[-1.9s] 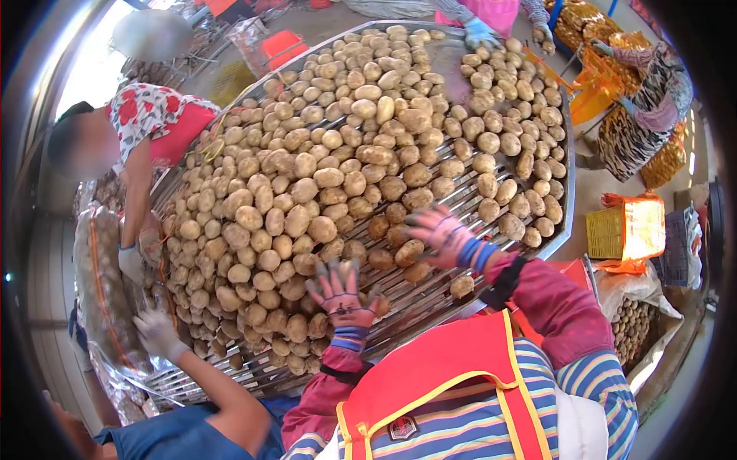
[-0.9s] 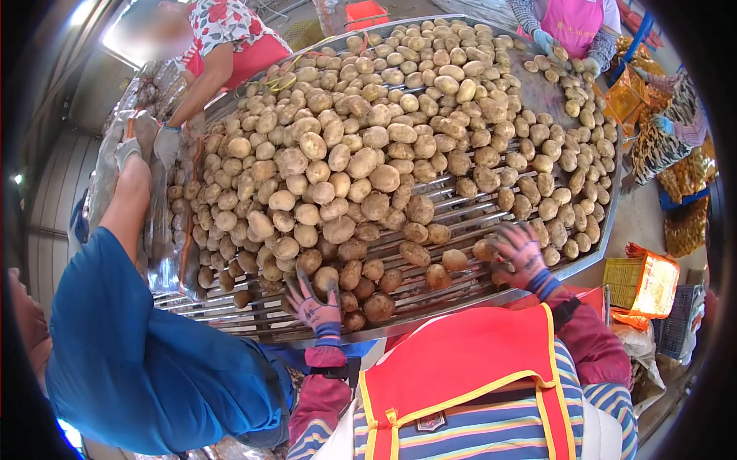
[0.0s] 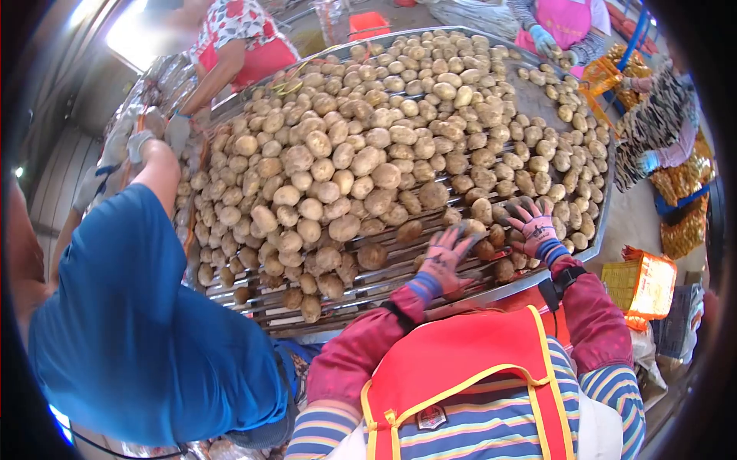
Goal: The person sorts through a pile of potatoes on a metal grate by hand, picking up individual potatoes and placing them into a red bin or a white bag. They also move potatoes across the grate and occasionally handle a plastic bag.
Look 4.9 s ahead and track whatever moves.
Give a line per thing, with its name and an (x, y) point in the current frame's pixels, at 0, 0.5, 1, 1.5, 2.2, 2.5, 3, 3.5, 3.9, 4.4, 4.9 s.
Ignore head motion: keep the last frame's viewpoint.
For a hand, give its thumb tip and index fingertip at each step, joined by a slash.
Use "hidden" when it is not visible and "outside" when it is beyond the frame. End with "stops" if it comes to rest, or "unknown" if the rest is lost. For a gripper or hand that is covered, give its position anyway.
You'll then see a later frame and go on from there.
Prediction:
left hand: (471, 283)/(470, 240) (461, 299)/(453, 251) (480, 291)/(481, 256) (503, 257)/(511, 210) (529, 208)/(535, 177) (451, 169)/(442, 137) (387, 154)/(370, 129) (440, 200)/(421, 169) (494, 255)/(493, 223) (460, 284)/(458, 243) (511, 235)/(527, 207)
right hand: (513, 247)/(507, 218) (519, 273)/(543, 233) (522, 262)/(536, 222) (531, 218)/(541, 184) (540, 155)/(549, 134) (546, 165)/(552, 144) (395, 131)/(400, 116) (423, 167)/(421, 156) (504, 206)/(491, 182) (527, 274)/(554, 239) (533, 208)/(560, 175)

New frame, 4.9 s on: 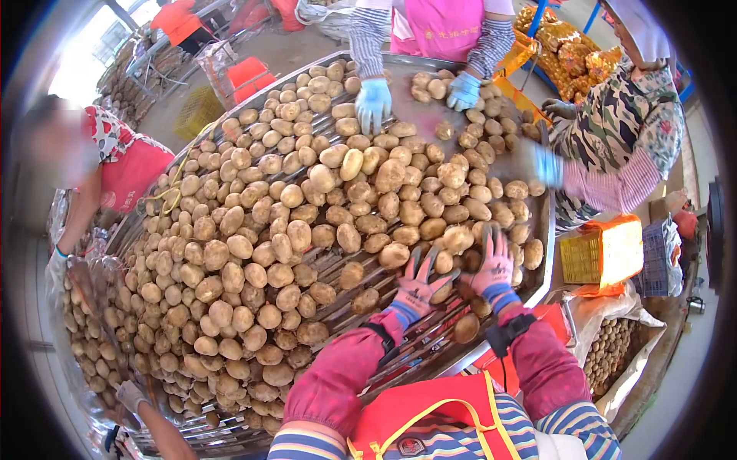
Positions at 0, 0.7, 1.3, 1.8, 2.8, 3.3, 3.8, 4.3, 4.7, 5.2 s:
left hand: (442, 306)/(454, 273) (255, 241)/(223, 219) (338, 298)/(309, 270) (243, 320)/(215, 310) (329, 341)/(278, 330) (402, 388)/(400, 353) (379, 382)/(379, 356) (372, 403)/(367, 372) (361, 397)/(350, 369) (357, 395)/(349, 370)
right hand: (460, 276)/(488, 227) (480, 319)/(489, 288) (486, 307)/(495, 283) (485, 305)/(493, 281) (483, 309)/(491, 289) (473, 317)/(488, 285) (450, 314)/(444, 283) (414, 322)/(412, 289) (418, 360)/(393, 341) (467, 287)/(463, 255)

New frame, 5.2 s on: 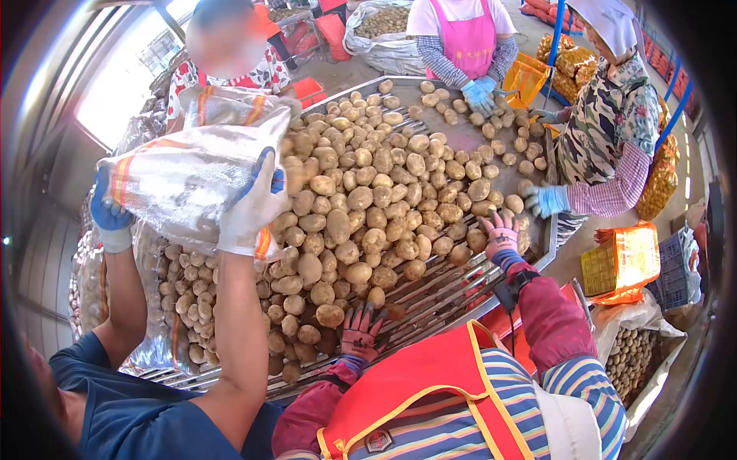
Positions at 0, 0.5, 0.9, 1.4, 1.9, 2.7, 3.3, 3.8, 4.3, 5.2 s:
brown oval potato: hidden hidden hidden hidden hidden (380, 200) (560, 303) (638, 361) hidden hidden
left hand: (384, 347)/(381, 315) (375, 353)/(369, 328) (382, 350)/(376, 327) (382, 352)/(378, 326) (356, 335)/(328, 318) (357, 337)/(337, 323) (405, 342)/(394, 314) (434, 325)/(440, 300) (401, 343)/(404, 317) (399, 280)/(381, 238)
right hand: (486, 248)/(481, 220) (425, 288)/(411, 264) (451, 275)/(442, 256) (451, 293)/(443, 266) (421, 232)/(417, 203) (379, 217)/(384, 188) (499, 266)/(515, 239) (632, 372)/(631, 367) (535, 300)/(540, 289) (461, 246)/(470, 220)

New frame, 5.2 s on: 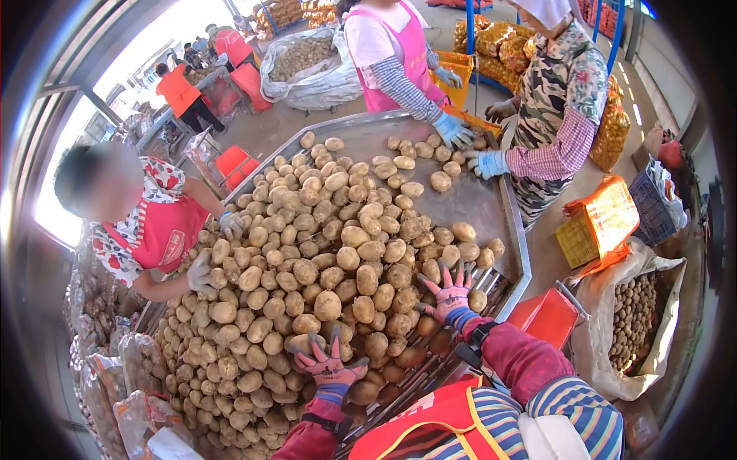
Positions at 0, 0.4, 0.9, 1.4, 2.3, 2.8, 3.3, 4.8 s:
left hand: (366, 365)/(336, 332) (379, 316)/(382, 278) (401, 269)/(403, 234) (397, 347)/(400, 314) (361, 397)/(353, 359) (375, 397)/(362, 360) (387, 400)/(366, 369) (376, 299)/(349, 266)
right hand: (420, 309)/(423, 278) (422, 279)/(418, 248) (439, 223)/(434, 199) (441, 318)/(442, 285) (468, 258)/(472, 229) (390, 371)/(375, 341) (460, 307)/(472, 273) (439, 266)/(440, 248)

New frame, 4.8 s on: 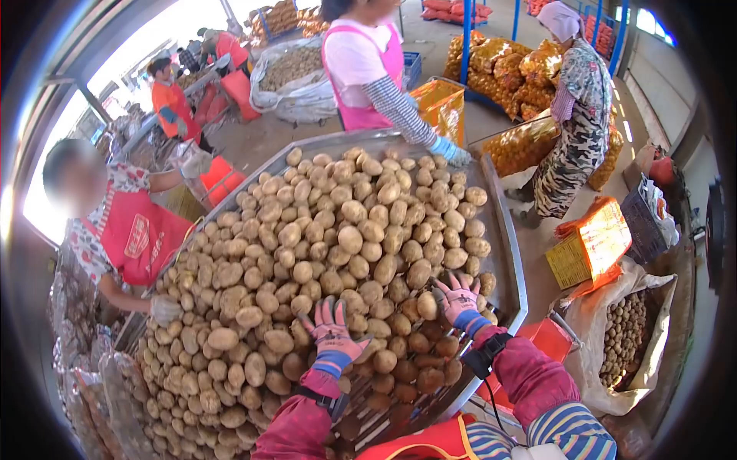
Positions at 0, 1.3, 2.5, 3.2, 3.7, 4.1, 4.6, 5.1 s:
round tan potato: hidden hidden (443, 366) (385, 422) (403, 403) (423, 401) (431, 390) (427, 391)
left hand: (369, 338)/(340, 302) (391, 360)/(377, 325) outside/(333, 451) outside/(332, 456) outside outside outside (276, 455)/(240, 445)
right hand: (436, 300)/(436, 281) (442, 383)/(449, 347) (444, 377)/(449, 345) (389, 426)/(364, 413) (412, 410)/(391, 395) (427, 407)/(410, 392) (437, 394)/(423, 383) (427, 400)/(420, 381)

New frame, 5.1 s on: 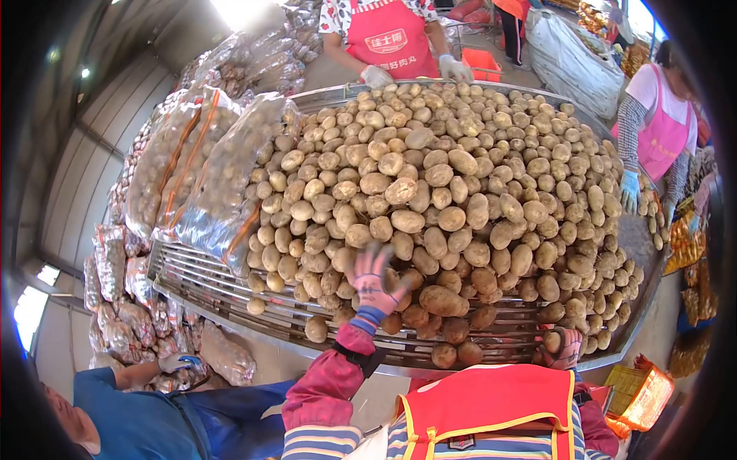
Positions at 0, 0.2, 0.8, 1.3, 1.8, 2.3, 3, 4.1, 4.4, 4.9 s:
round tan potato: (552, 342) (565, 340) (564, 339) (564, 339) (564, 339) (566, 337) (631, 380) (596, 410) (587, 421) (570, 425)
left hand: (412, 285)/(390, 248) (431, 260)/(410, 221) (471, 237)/(475, 203) (531, 203)/(515, 170) (515, 195)/(494, 176) (537, 278)/(538, 234) (509, 321)/(520, 289) (510, 315)/(525, 291) stops
right hand: (542, 350)/(558, 329) (554, 345)/(575, 328) (554, 345)/(574, 327) (552, 350)/(572, 331) (552, 347)/(572, 330) (555, 344)/(573, 329) (642, 383)/(638, 368) (603, 407)/(602, 402) (586, 414)/(587, 411) (581, 423)/(581, 418)

